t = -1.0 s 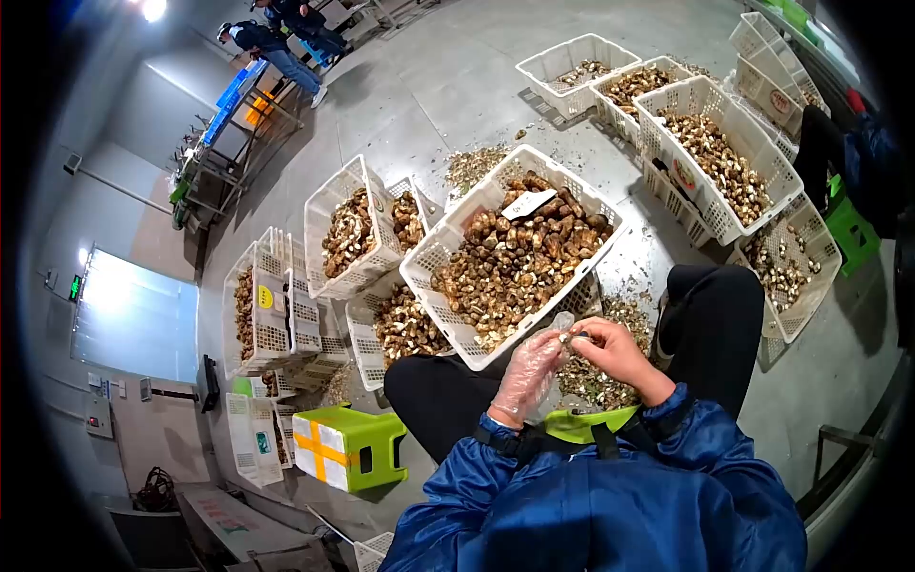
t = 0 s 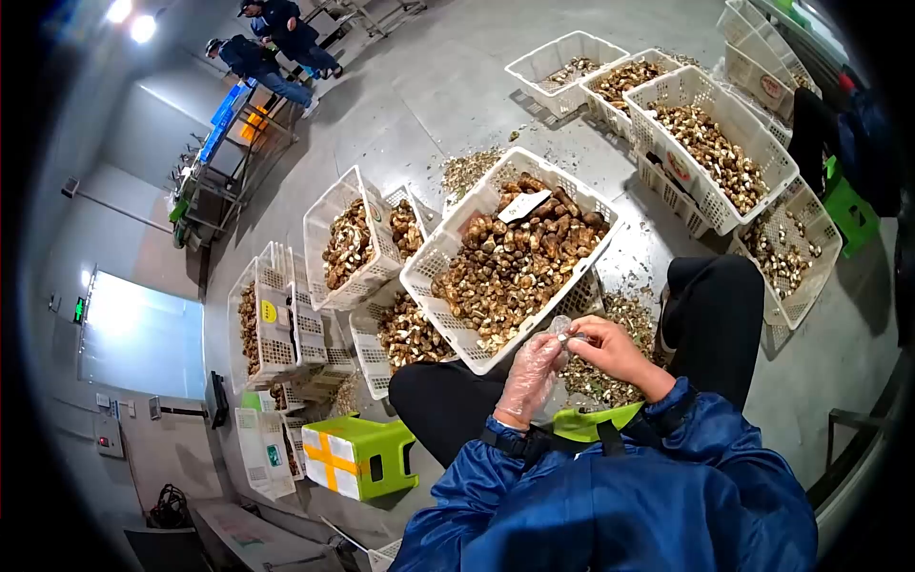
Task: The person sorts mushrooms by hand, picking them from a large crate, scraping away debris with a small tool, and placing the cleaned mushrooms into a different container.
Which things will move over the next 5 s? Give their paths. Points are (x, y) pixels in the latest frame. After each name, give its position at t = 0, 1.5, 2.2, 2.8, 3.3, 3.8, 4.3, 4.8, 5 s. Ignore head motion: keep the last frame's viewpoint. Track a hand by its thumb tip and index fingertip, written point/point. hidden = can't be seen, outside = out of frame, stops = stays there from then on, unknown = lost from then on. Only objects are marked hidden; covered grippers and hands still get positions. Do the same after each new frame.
small metal scraping knife: (572, 336) (575, 337) (577, 341) (575, 335) (587, 320) (581, 316) (585, 322) (574, 325) (563, 333)
small brown and white mushroom: hidden hidden hidden hidden hidden hidden hidden (508, 301) (528, 329)
left hand: (553, 341)/(558, 335) (554, 343)/(555, 331) (559, 355)/(551, 332) (551, 346)/(555, 337) (473, 323)/(480, 316) (477, 304)/(479, 303) (488, 309)/(488, 303) (502, 311)/(505, 295) (518, 337)/(525, 320)
right hand: (573, 341)/(570, 334) (576, 341)/(572, 335) (578, 351)/(574, 348) (577, 341)/(574, 339) (583, 329)/(582, 333) (579, 325)/(579, 328) (580, 327)/(590, 332) (571, 333)/(572, 333) (569, 342)/(566, 339)

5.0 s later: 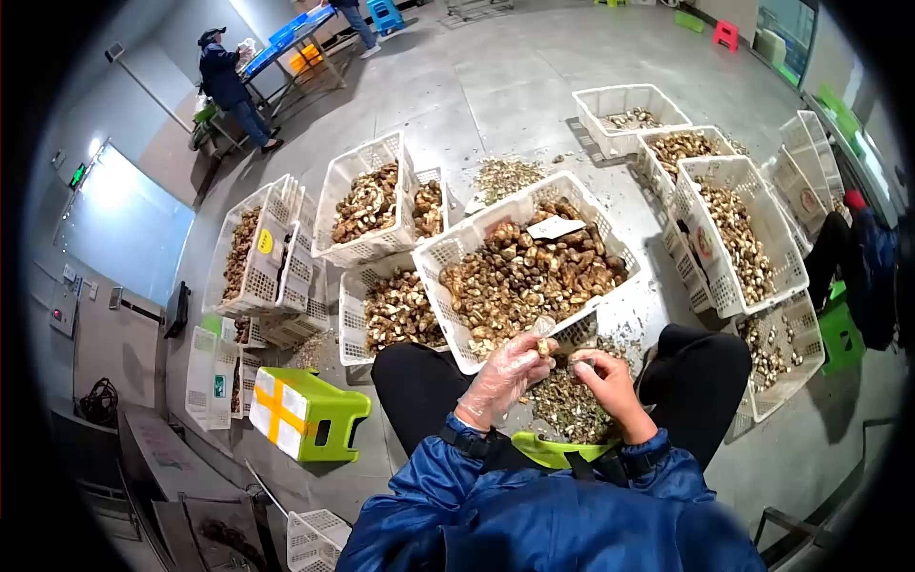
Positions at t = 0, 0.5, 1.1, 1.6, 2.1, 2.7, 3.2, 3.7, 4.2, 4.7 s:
small brown and white mushroom: (546, 346) (561, 364) (556, 359) (562, 362) stops
left hand: (536, 350)/(544, 336) (550, 366)/(559, 355) (548, 366)/(552, 349) (554, 369)/(560, 355) (561, 375)/(568, 366) (560, 371)/(566, 362) (552, 364)/(560, 356) (557, 368)/(558, 366) (560, 373)/(566, 364) (551, 367)/(562, 358)

